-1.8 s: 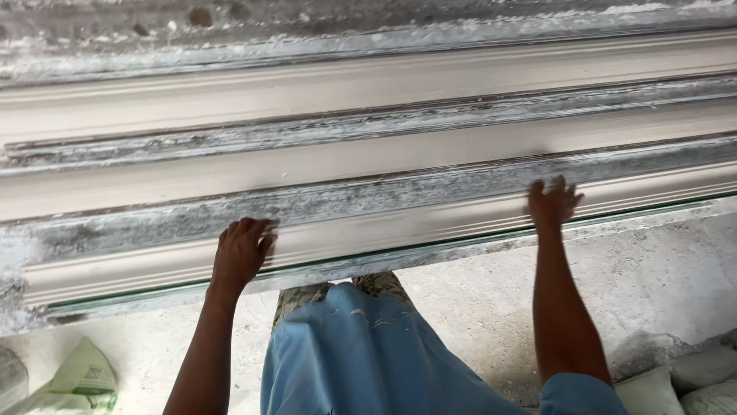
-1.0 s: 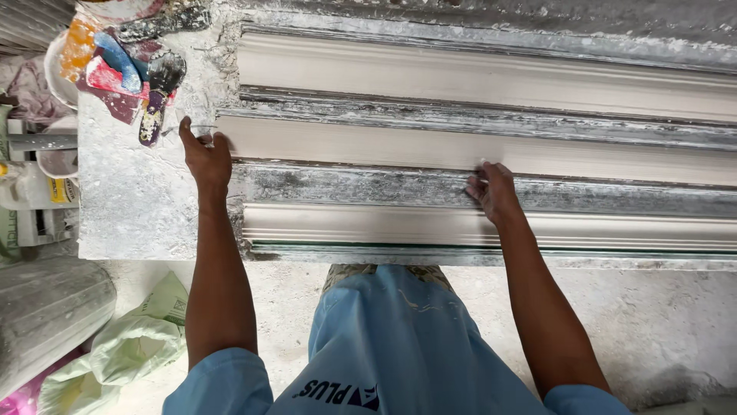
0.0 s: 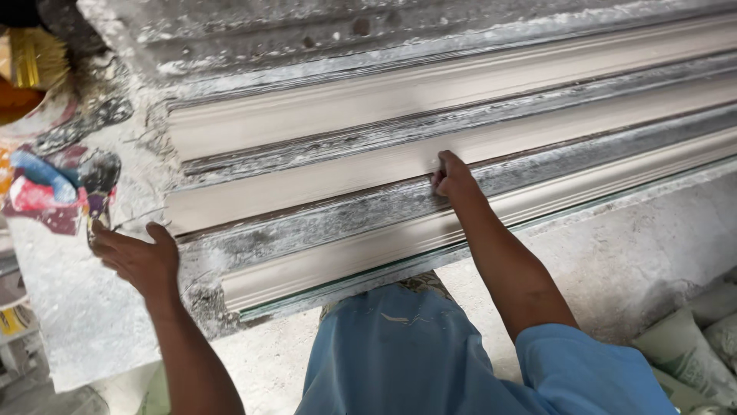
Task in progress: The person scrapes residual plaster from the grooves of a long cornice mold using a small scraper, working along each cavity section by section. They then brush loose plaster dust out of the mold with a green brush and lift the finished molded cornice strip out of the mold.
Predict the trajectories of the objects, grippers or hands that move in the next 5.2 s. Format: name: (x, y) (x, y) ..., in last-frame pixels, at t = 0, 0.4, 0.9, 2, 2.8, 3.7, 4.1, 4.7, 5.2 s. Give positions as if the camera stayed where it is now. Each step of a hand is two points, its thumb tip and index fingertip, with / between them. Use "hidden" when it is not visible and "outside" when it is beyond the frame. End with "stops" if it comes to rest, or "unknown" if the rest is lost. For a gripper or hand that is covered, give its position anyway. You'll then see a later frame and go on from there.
white plaster cornice strip with ornate pattern: (564, 126) (556, 122) (590, 122) (570, 200) (547, 197) (545, 197) (547, 180) (525, 188) (527, 186)
left hand: (145, 218)/(81, 216) (402, 181)/(408, 152) (409, 161)/(419, 145) (397, 233)/(390, 224) (424, 236)/(413, 220) (446, 238)/(426, 247) (445, 220)/(444, 219) (427, 209)/(418, 220) (425, 214)/(419, 226)
right hand: (437, 142)/(440, 154) (435, 136)/(433, 146) (602, 122)/(573, 129) outside (697, 136)/(707, 128) (711, 146)/(727, 150) (723, 159)/(713, 159) outside outside

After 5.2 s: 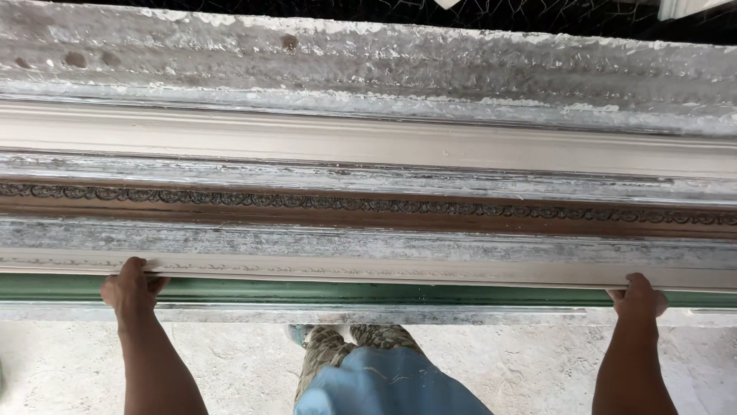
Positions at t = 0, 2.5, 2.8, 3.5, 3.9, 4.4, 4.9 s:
white plaster cornice strip with ornate pattern: (391, 272) outside outside (697, 239) (636, 237) (686, 356) outside
white plaster cornice strip with straight ridges: hidden outside outside (698, 207) (616, 225) (666, 321) outside
right hand: (634, 265)/(633, 281) outside outside outside outside outside unknown

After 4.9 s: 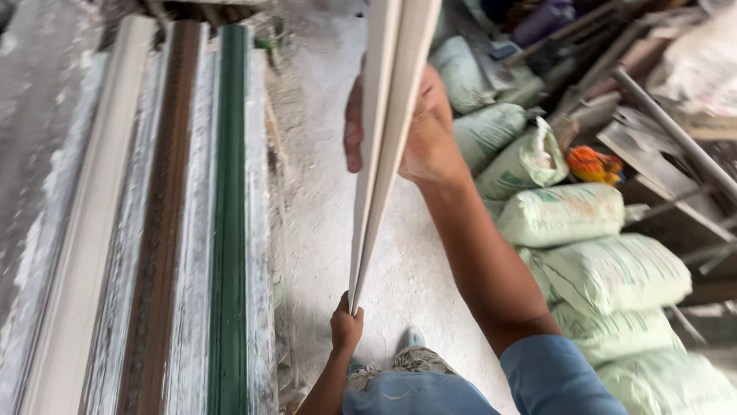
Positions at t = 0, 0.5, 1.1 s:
white plaster cornice strip with ornate pattern: (402, 98) outside outside
white plaster cornice strip with straight ridges: (377, 98) (727, 229) outside
left hand: (358, 307)/(352, 290) (426, 335)/(432, 322) outside
right hand: (416, 99)/(363, 96) outside outside

